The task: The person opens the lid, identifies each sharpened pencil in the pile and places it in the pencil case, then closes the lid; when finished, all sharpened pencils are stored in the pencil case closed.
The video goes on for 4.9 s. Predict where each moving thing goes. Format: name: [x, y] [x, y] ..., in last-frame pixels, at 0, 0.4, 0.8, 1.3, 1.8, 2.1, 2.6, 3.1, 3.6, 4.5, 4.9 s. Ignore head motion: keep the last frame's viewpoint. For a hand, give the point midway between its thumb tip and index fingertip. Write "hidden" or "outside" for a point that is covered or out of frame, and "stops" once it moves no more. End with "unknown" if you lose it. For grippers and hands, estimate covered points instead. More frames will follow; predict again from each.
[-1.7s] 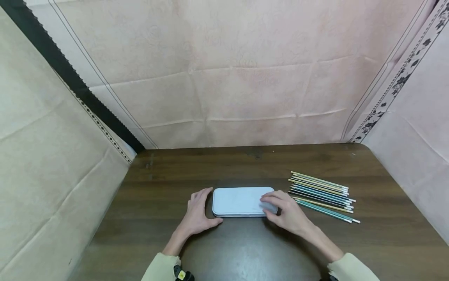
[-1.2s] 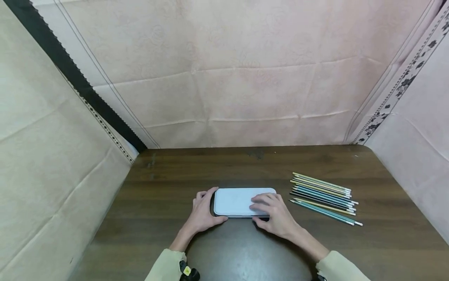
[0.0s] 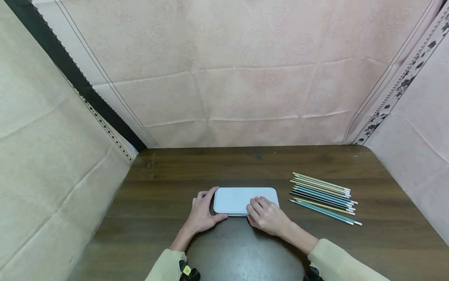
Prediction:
light blue hinged pencil case: [246, 201] [246, 200] [246, 199] [246, 193] stops
right hand: [247, 210] [247, 207] [250, 199] [267, 171] [271, 163] [270, 164] [273, 165] [303, 193] [331, 218] [334, 221] [334, 220]

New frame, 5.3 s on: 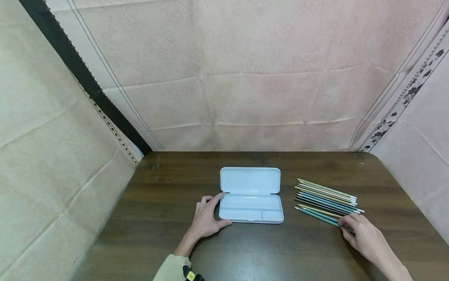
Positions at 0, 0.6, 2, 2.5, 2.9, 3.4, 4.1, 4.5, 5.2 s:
teal sharpened pencil: [326, 221] [316, 211] [253, 203] [251, 205] stops
right hand: [341, 229] [327, 217] [265, 206] [262, 206] [264, 203] [303, 205] [335, 222] stops

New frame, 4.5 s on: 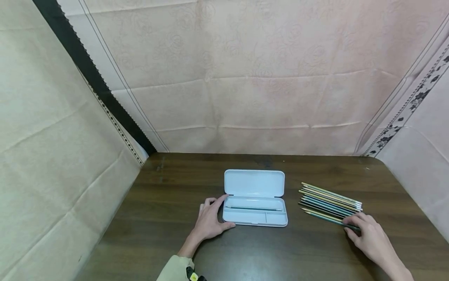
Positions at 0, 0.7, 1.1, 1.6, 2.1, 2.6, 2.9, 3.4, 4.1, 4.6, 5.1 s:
teal sharpened pencil: [337, 222] [336, 223] [336, 223] [328, 218] [311, 211] [291, 207] [277, 205] [256, 205] stops
right hand: [343, 228] [342, 227] [339, 223] [331, 220] [314, 212] [293, 210] [278, 208] [261, 207] [261, 205] [305, 210] [340, 224]

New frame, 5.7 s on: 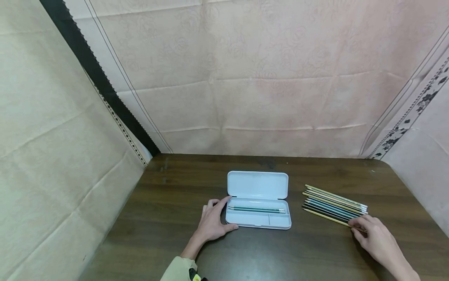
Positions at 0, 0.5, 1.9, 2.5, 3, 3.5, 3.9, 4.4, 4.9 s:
yellow sharpened pencil: [336, 221] [336, 221] [307, 213] [277, 207] [260, 207] [256, 208] stops
right hand: [350, 229] [348, 226] [314, 216] [286, 212] [272, 211] [269, 211] [277, 207] [327, 210] [348, 217]

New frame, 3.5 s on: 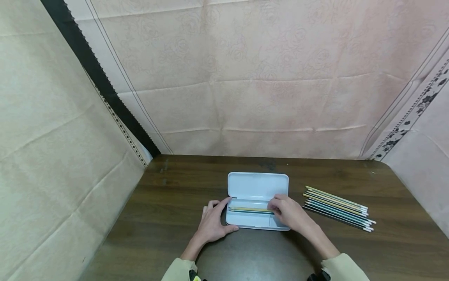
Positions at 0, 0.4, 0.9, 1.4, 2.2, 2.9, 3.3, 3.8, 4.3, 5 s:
teal sharpened pencil: [338, 215] [338, 215] [338, 215] [338, 215] [337, 214] [336, 213] [331, 210] [315, 206] [287, 206] [257, 210]
right hand: [269, 212] [277, 208] [328, 211] [349, 218] [346, 219] [345, 218] [339, 214] [322, 210] [293, 211] [267, 214]

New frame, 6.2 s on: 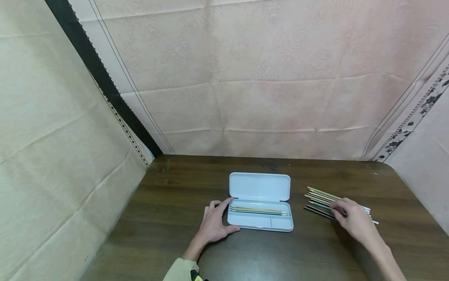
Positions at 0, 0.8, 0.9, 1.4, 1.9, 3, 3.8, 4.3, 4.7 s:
teal sharpened pencil: [323, 206] [339, 211] [339, 211] [338, 211] [338, 212] [328, 210] [281, 210] [257, 210] [257, 210]
right hand: [329, 210] [346, 217] [346, 217] [344, 216] [344, 216] [332, 213] [288, 214] [267, 214] [267, 212]

